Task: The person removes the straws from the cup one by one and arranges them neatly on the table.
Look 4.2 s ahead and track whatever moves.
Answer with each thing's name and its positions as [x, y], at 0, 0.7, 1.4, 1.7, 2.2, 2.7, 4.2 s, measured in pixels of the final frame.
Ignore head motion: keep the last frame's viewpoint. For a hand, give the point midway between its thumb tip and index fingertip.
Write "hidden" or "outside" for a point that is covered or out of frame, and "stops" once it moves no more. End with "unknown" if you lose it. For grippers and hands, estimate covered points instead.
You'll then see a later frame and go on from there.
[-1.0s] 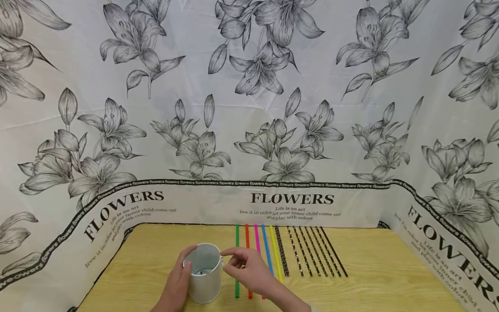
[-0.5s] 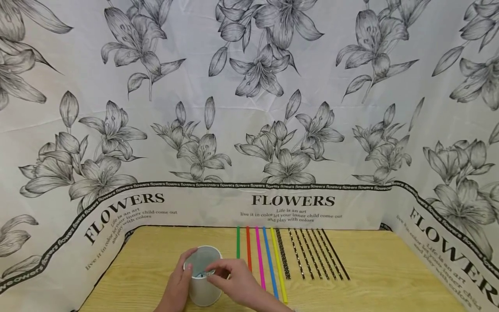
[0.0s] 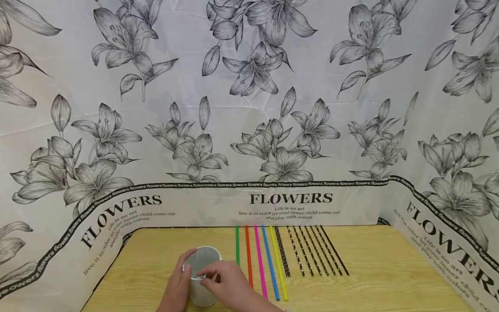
black-and-white striped straw: [201, 277] [217, 247] [327, 230] [338, 231] [344, 243] [342, 249] [340, 250]
right hand: [206, 278] [232, 239] [326, 206] [339, 213] [343, 226] [342, 233] [339, 237]

